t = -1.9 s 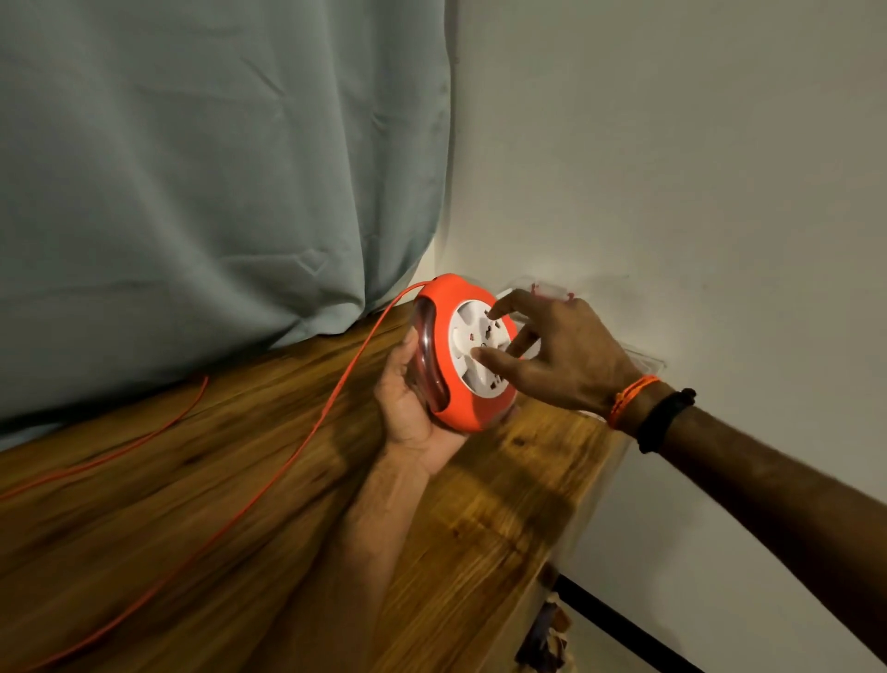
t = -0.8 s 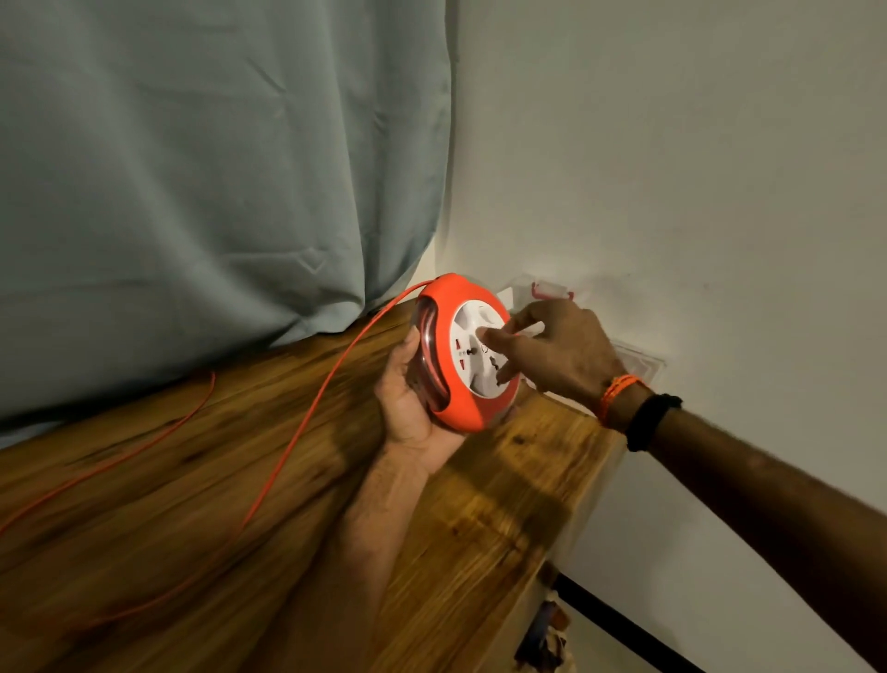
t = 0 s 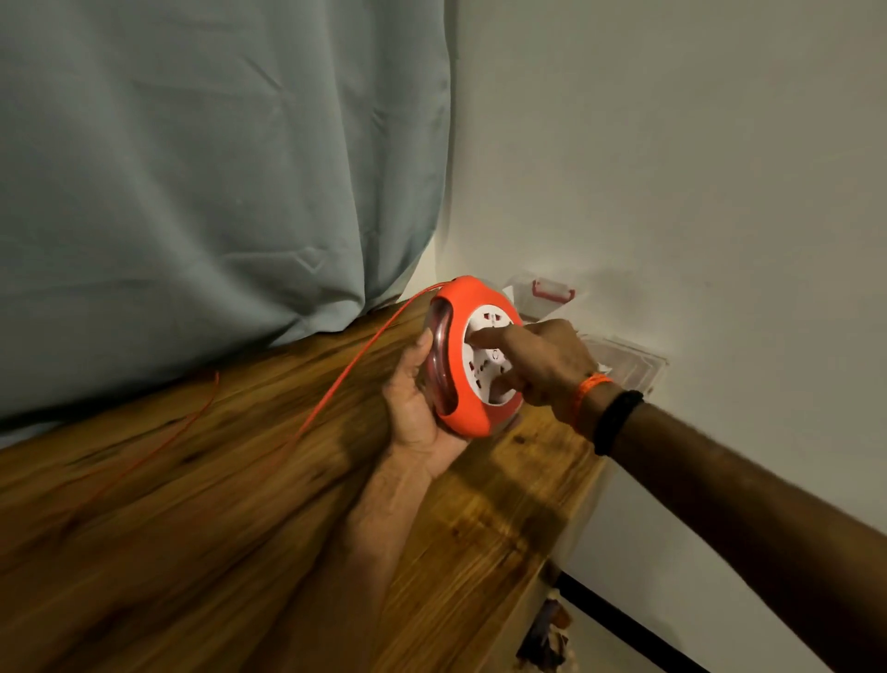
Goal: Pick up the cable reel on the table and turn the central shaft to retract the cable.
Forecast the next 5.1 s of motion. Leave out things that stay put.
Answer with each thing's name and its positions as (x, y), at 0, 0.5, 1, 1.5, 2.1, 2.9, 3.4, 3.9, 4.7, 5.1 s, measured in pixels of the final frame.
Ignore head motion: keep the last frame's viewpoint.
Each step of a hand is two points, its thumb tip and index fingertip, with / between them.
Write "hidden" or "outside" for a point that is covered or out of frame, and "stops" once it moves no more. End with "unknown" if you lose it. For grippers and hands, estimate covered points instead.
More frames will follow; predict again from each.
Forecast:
left hand: (449, 335)/(489, 315) (432, 330)/(479, 316) (437, 328)/(482, 308) (432, 326)/(473, 308) (429, 329)/(475, 310) (432, 328)/(461, 314) (436, 329)/(467, 308) (444, 329)/(462, 315) (430, 324)/(470, 307) (454, 328)/(480, 313)
right hand: (487, 339)/(496, 363) (485, 359)/(494, 316) (470, 369)/(464, 312) (475, 323)/(498, 333) (470, 372)/(456, 310) (473, 352)/(491, 309) (458, 348)/(470, 303) (480, 314)/(485, 344) (462, 360)/(461, 304) (486, 318)/(481, 328)

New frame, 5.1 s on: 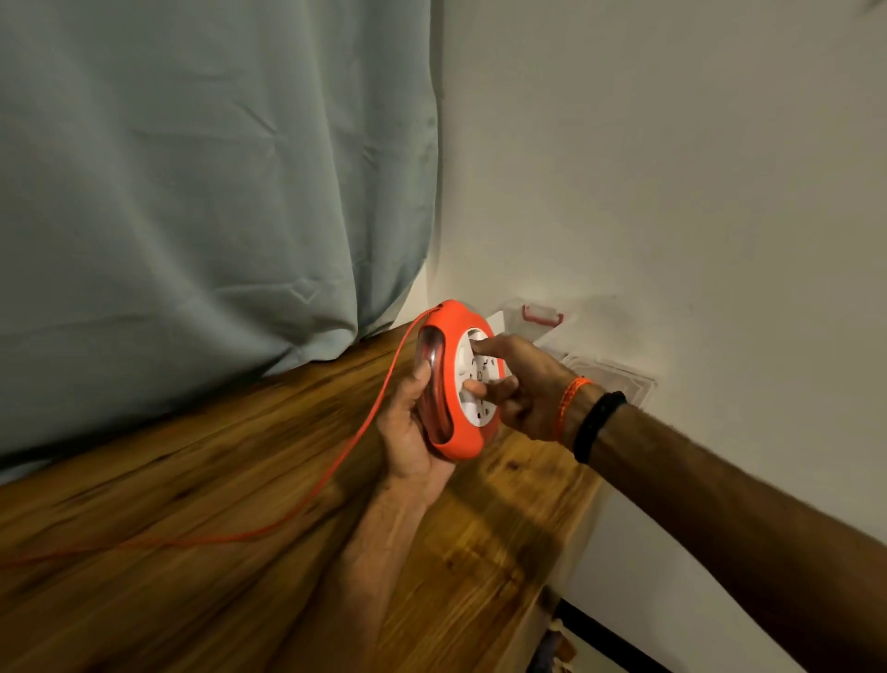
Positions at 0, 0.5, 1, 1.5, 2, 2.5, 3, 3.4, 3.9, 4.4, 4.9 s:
left hand: (443, 360)/(469, 342) (428, 355)/(460, 336) (438, 365)/(467, 340) (419, 352)/(446, 337) (431, 359)/(463, 338) (449, 365)/(474, 349) (429, 358)/(464, 340) (428, 363)/(469, 341) (443, 362)/(476, 344) (428, 358)/(464, 340) (438, 362)/(472, 341)
right hand: (474, 347)/(471, 357) (452, 384)/(463, 332) (457, 350)/(469, 368) (480, 333)/(490, 363) (454, 392)/(455, 334) (469, 350)/(468, 362) (457, 384)/(464, 337) (459, 395)/(460, 341) (476, 349)/(470, 363) (456, 391)/(461, 334) (472, 392)/(488, 398)

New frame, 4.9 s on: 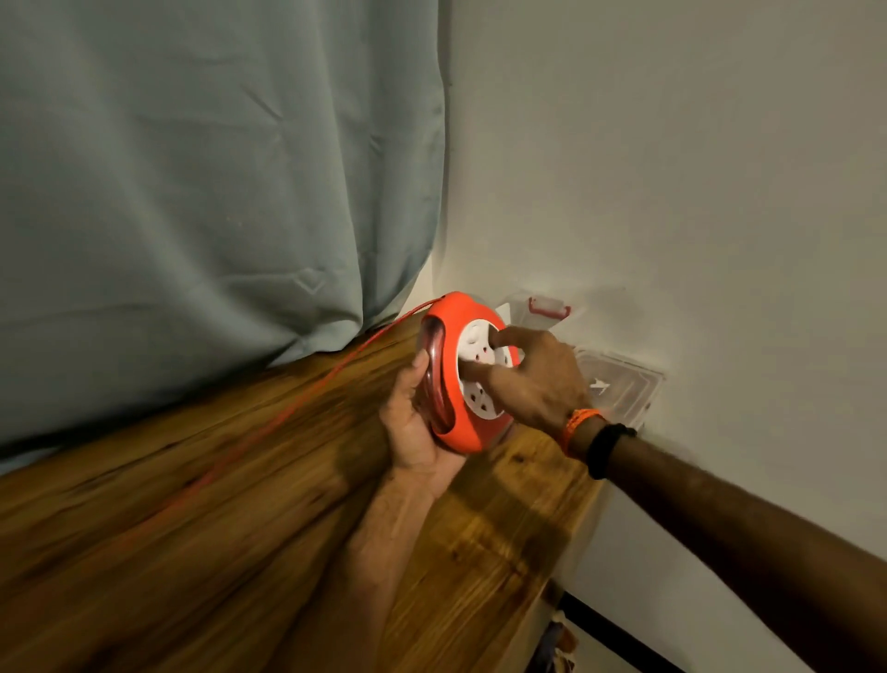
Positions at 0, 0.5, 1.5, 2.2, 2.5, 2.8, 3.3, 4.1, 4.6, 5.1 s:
left hand: (445, 352)/(479, 331) (447, 350)/(467, 336) (451, 349)/(473, 338) (439, 351)/(477, 334) (445, 352)/(475, 335) (453, 354)/(479, 339) (430, 350)/(469, 335) (459, 352)/(474, 338) (435, 351)/(467, 335) (424, 352)/(475, 337)
right hand: (478, 383)/(495, 389) (489, 335)/(502, 369) (486, 343)/(480, 363) (463, 380)/(468, 320) (463, 377)/(473, 330) (479, 348)/(487, 360) (475, 364)/(493, 333) (471, 353)/(485, 358) (472, 370)/(492, 337) (477, 400)/(446, 338)

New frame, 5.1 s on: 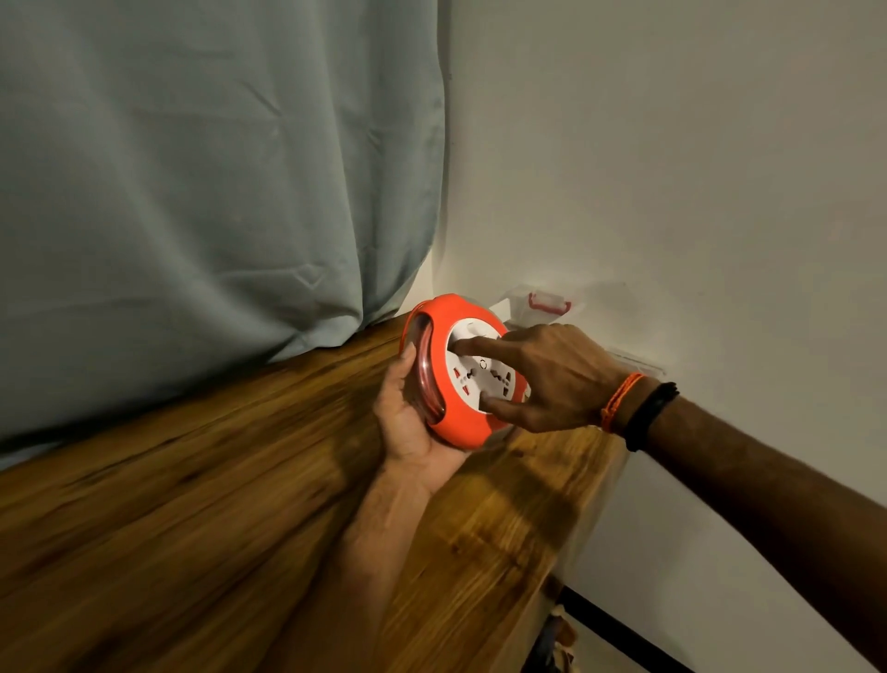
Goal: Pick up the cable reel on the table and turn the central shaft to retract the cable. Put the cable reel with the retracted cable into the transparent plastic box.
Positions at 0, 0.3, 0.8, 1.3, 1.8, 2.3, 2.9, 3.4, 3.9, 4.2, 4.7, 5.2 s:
orange and white cable reel: (468, 370) (472, 371) (466, 369) (464, 370) (473, 373) (472, 375) (439, 391) (332, 452) (254, 425) (242, 428) (244, 424) (236, 427)
left hand: (424, 346)/(474, 332) (436, 346)/(477, 330) (443, 349)/(468, 330) (421, 351)/(463, 333) (444, 354)/(483, 333) (429, 352)/(478, 340) (382, 357)/(455, 373) (277, 480)/(282, 458) (214, 445)/(200, 436) (210, 434)/(192, 431) (271, 392)/(247, 378) (481, 354)/(463, 331)
right hand: (476, 395)/(445, 333) (475, 386)/(463, 328) (476, 330)/(482, 364) (470, 397)/(452, 332) (478, 392)/(469, 332) (480, 378)/(483, 319) (494, 360)/(486, 373) (371, 410)/(385, 422) (300, 408)/(305, 399) (281, 411)/(284, 392) (354, 385)/(358, 364) (517, 355)/(519, 323)

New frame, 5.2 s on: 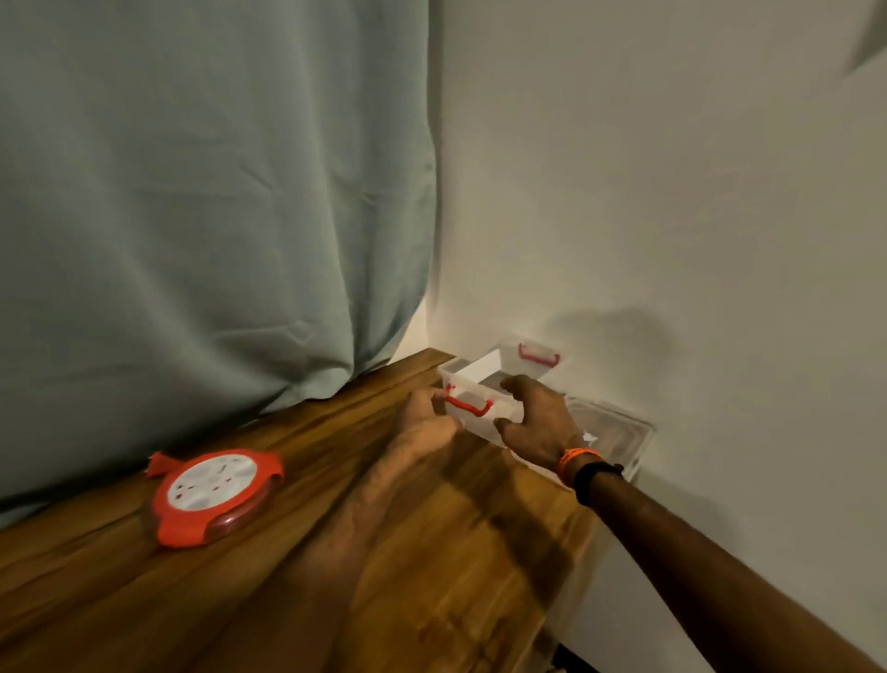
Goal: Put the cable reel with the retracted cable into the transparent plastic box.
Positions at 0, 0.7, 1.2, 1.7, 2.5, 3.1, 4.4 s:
orange and white cable reel: (212, 493) (212, 493) (212, 493) (212, 493) (218, 493) (215, 477) (410, 448)
clear plastic box with red handles: (499, 389) (481, 397) (403, 476) (403, 503) stops
left hand: (462, 419)/(445, 394) (473, 422)/(460, 401) (346, 529)/(350, 486) (363, 531)/(355, 489) (177, 498)/(166, 501) (177, 486)/(161, 479) (316, 444)/(311, 447)
right hand: (495, 422)/(500, 388) (481, 436)/(477, 402) (445, 485)/(429, 460) (401, 522)/(418, 484) (239, 454)/(251, 447) (231, 443)/(248, 437) (421, 428)/(420, 412)

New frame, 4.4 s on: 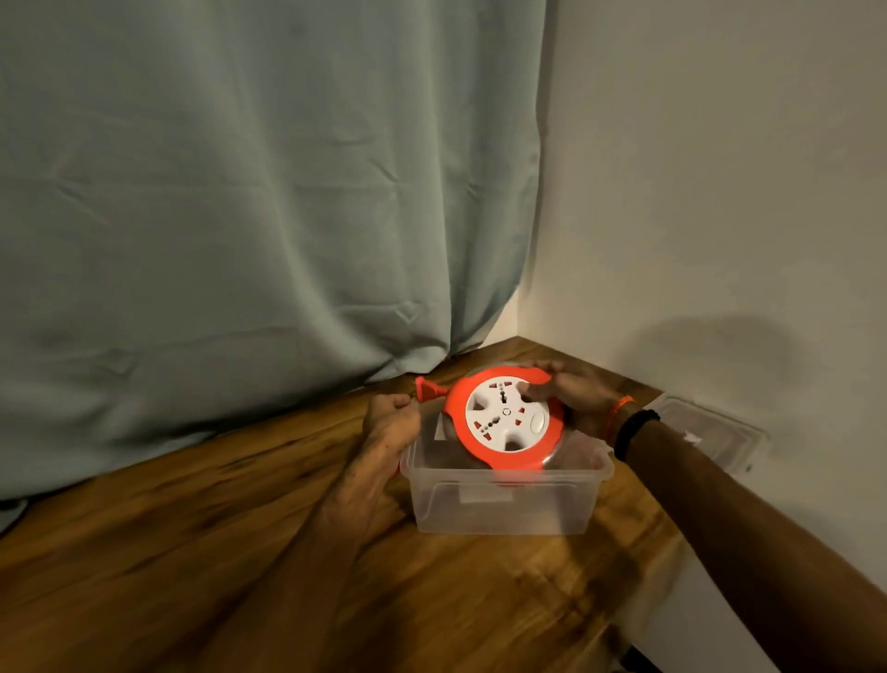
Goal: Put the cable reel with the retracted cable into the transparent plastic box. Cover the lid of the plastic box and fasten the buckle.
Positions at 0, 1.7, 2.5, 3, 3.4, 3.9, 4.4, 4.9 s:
orange and white cable reel: (506, 416) (506, 457) stops
clear plastic lid: (707, 434) (707, 434) (675, 456) (679, 406) (568, 311) (478, 318) (487, 352) (501, 397)
left hand: (424, 403)/(419, 406) (491, 357)/(473, 338) unknown
right hand: (519, 399)/(516, 385) (587, 383)/(599, 365) (743, 457)/(765, 475) (774, 426)/(769, 430) (663, 327)/(670, 319) (605, 275)/(536, 332) (573, 355)/(556, 352) (595, 384)/(594, 388)

